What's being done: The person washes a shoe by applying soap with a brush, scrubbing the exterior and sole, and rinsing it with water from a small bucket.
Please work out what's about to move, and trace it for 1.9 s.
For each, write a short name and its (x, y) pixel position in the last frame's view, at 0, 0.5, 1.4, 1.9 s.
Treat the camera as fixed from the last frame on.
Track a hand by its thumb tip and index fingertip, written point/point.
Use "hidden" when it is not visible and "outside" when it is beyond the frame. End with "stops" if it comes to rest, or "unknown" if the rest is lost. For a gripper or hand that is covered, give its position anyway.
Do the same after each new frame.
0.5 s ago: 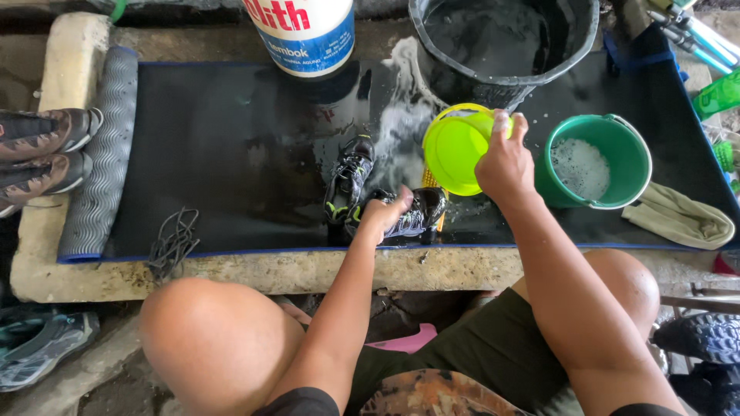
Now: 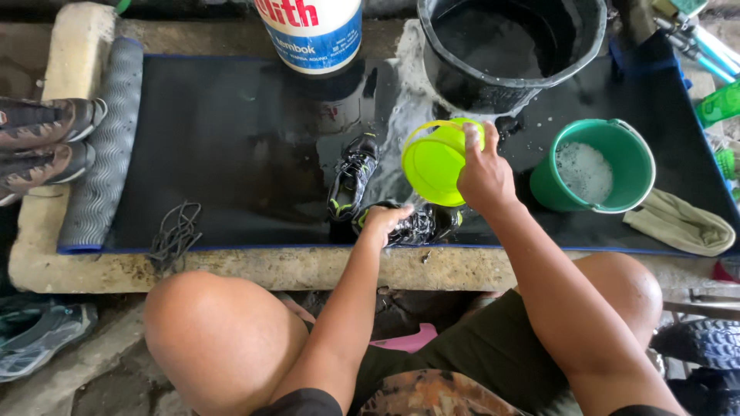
small lime-green bucket: (445, 162) (438, 167) (442, 154) (443, 112)
black shoe with green accents: (410, 224) (427, 223) (417, 221) (418, 213)
left hand: (414, 215)/(395, 217) (428, 211)/(412, 210) (424, 206)/(408, 187) (435, 185)/(425, 189)
right hand: (472, 174)/(472, 129) (473, 174)/(464, 127) (477, 161)/(466, 138) (482, 126)/(478, 107)

